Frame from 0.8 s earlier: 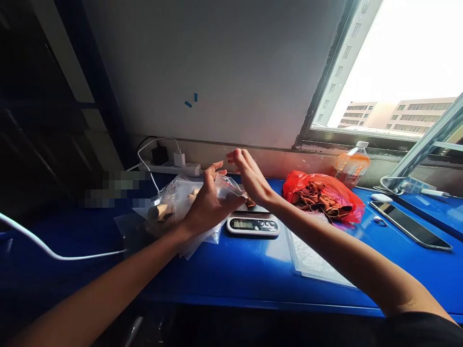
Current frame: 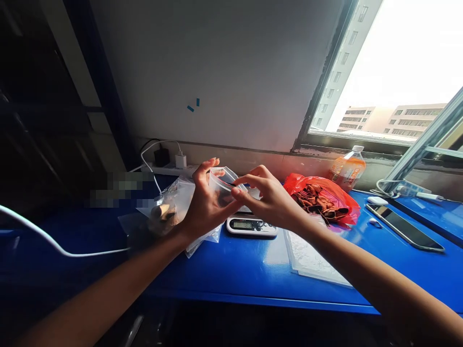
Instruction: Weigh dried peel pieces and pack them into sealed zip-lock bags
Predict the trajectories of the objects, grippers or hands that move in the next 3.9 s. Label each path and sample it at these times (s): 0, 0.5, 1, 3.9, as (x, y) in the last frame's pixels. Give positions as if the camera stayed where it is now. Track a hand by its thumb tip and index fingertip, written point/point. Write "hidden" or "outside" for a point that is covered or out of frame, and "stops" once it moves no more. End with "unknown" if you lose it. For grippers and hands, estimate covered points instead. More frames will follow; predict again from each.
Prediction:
clear zip-lock bag: (219, 200) (222, 212) (236, 219) (196, 214)
dark dried peel piece: (235, 185) (237, 195) (256, 216) hidden
left hand: (244, 204)/(216, 163) (218, 173)/(216, 166) (222, 180)/(223, 183) (222, 190)/(223, 179)
right hand: (231, 192)/(232, 189) (253, 177)/(255, 179) (265, 186)/(262, 178) unknown

